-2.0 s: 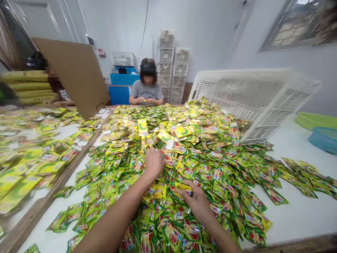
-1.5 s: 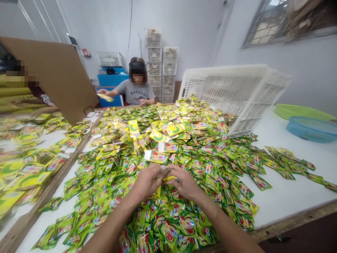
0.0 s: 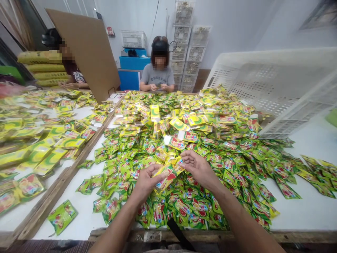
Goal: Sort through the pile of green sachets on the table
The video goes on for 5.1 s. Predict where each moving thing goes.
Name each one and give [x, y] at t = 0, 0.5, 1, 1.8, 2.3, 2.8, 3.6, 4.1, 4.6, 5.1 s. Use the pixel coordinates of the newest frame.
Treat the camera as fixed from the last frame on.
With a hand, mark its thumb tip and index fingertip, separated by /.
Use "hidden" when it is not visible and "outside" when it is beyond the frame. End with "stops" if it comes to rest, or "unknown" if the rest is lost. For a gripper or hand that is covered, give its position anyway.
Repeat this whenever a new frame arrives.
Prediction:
yellow printed carton: [165, 178] [160, 191] hidden hidden hidden hidden hidden hidden hidden hidden
yellow printed carton: [175, 143] [175, 143] [175, 143] [175, 143] [177, 145] [166, 154] [171, 198] [173, 195] [171, 191] [166, 193]
small yellow sachet: hidden hidden hidden [185, 157] [182, 156] [178, 155] [175, 183] [175, 177] hidden hidden
green sachet: hidden hidden hidden hidden hidden hidden hidden hidden [192, 159] [178, 176]
left hand: [167, 175]/[166, 170] [166, 184]/[165, 179] [78, 148]/[60, 143] [177, 144]/[179, 141] [173, 163]/[175, 159] [167, 160]/[165, 151] [173, 192]/[174, 182] [178, 190]/[179, 182] [174, 182]/[172, 173] [171, 184]/[170, 177]
right hand: [177, 165]/[177, 157] [167, 180]/[165, 165] [189, 152]/[190, 146] [184, 155]/[181, 157] [178, 149]/[178, 148] [178, 154]/[175, 154] [176, 174]/[175, 178] [179, 179]/[181, 184] [192, 158]/[191, 158] [176, 176]/[186, 180]

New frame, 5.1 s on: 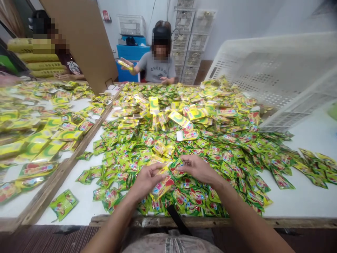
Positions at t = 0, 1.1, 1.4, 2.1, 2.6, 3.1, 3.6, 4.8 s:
yellow printed carton: [163, 183] [149, 169] hidden hidden hidden hidden hidden hidden
yellow printed carton: [187, 134] [187, 134] [183, 135] [145, 161] [152, 176] [164, 190] [165, 178] [154, 182]
small yellow sachet: hidden hidden hidden [166, 152] [168, 163] [173, 175] hidden hidden
green sachet: hidden hidden hidden hidden hidden hidden [200, 150] [168, 169]
left hand: [169, 175]/[168, 168] [154, 168]/[152, 161] [85, 133]/[68, 123] [149, 159]/[146, 153] [158, 172]/[161, 166] [168, 182]/[167, 176] [166, 171]/[165, 167] [159, 172]/[160, 167]
right hand: [174, 168]/[183, 171] [160, 162]/[158, 152] [190, 141]/[184, 127] [165, 151]/[172, 152] [169, 160]/[171, 155] [172, 178]/[173, 167] [201, 147]/[195, 146] [168, 170]/[171, 158]

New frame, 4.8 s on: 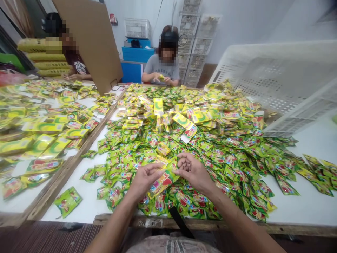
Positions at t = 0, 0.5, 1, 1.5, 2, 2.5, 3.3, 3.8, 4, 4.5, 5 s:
yellow printed carton: [162, 181] [163, 179] [55, 124] hidden hidden hidden hidden hidden hidden hidden hidden
yellow printed carton: [189, 134] [189, 134] [189, 134] [169, 146] [148, 159] [149, 171] [142, 170] [142, 172] [143, 172] [142, 172] hidden
small yellow sachet: hidden hidden hidden hidden [165, 150] [162, 157] hidden hidden hidden hidden hidden
green sachet: hidden hidden hidden hidden hidden hidden [157, 142] [150, 156] [149, 156] hidden hidden
left hand: [165, 172]/[165, 167] [166, 170]/[166, 165] [82, 134]/[39, 126] [155, 155]/[153, 153] [148, 155]/[144, 152] [147, 164]/[148, 161] [137, 162]/[139, 160] [136, 163]/[139, 157] [140, 164]/[140, 158] [140, 164]/[139, 159] unknown
right hand: [174, 171]/[177, 159] [167, 175]/[168, 164] [182, 144]/[183, 138] [190, 132]/[188, 132] [160, 149]/[168, 150] [162, 156]/[163, 155] [157, 142]/[163, 143] [148, 154]/[154, 155] [146, 156]/[151, 155] [143, 163]/[143, 157] [155, 152]/[156, 147]

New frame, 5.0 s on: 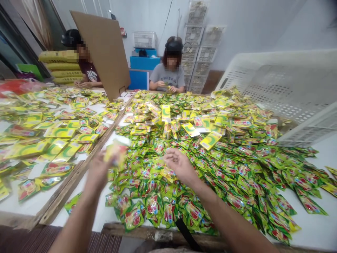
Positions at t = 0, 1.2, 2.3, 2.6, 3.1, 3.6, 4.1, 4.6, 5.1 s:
yellow printed carton: [211, 140] [211, 140] [211, 140] [211, 140] [211, 140] [210, 142] [176, 150] [174, 170] [172, 179]
green sachet: hidden hidden hidden hidden hidden hidden [188, 155] [194, 150] [184, 162]
right hand: [166, 160]/[167, 155] [188, 165]/[191, 158] [188, 174]/[191, 177] [181, 176]/[179, 175] [183, 171]/[180, 165] [215, 136]/[215, 138] [185, 154]/[182, 153] [188, 150]/[187, 148] [181, 158]/[183, 158]

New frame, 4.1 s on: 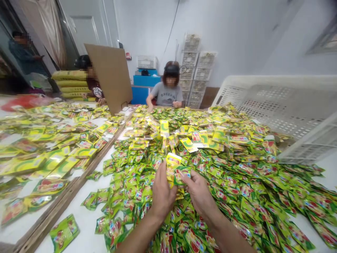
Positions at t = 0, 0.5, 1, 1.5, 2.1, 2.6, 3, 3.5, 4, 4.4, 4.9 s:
yellow printed carton: [173, 167] [170, 192] [168, 203] [163, 201] [161, 194] hidden hidden hidden hidden hidden hidden
green sachet: [184, 174] [190, 168] [180, 180] [175, 185] hidden hidden hidden hidden hidden hidden hidden
left hand: [174, 183]/[166, 161] [164, 191]/[164, 185] [168, 197]/[168, 185] [164, 192]/[162, 184] [165, 199]/[164, 186] [121, 155]/[105, 147] [156, 176]/[155, 168] [156, 177]/[155, 168] [161, 178]/[155, 167] [157, 178]/[154, 167] [152, 177]/[152, 165]
right hand: [181, 172]/[179, 171] [184, 168]/[184, 164] [177, 176]/[180, 176] [176, 184]/[176, 181] [162, 196]/[163, 196] [160, 154]/[155, 152] [156, 147]/[154, 147] [156, 143]/[153, 136] [162, 151]/[154, 146] [158, 149]/[150, 143] [167, 154]/[162, 157]

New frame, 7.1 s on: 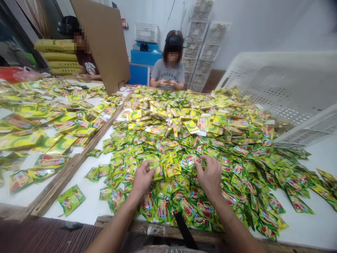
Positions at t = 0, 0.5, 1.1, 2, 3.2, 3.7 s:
yellow printed carton: hidden hidden hidden [167, 152] [165, 176] [168, 178]
small yellow sachet: [173, 170] [172, 165] [184, 157] hidden [184, 160] [185, 164]
green sachet: [156, 171] [155, 168] [171, 155] hidden hidden hidden
left hand: [159, 165]/[156, 164] [157, 165]/[154, 160] [177, 160]/[170, 149] [165, 147]/[164, 148] [169, 176]/[171, 173] [170, 179]/[173, 176]
right hand: [193, 160]/[196, 161] [177, 162]/[177, 159] [181, 155]/[180, 155] [177, 168]/[169, 162] [179, 160]/[179, 160] [180, 163]/[187, 166]

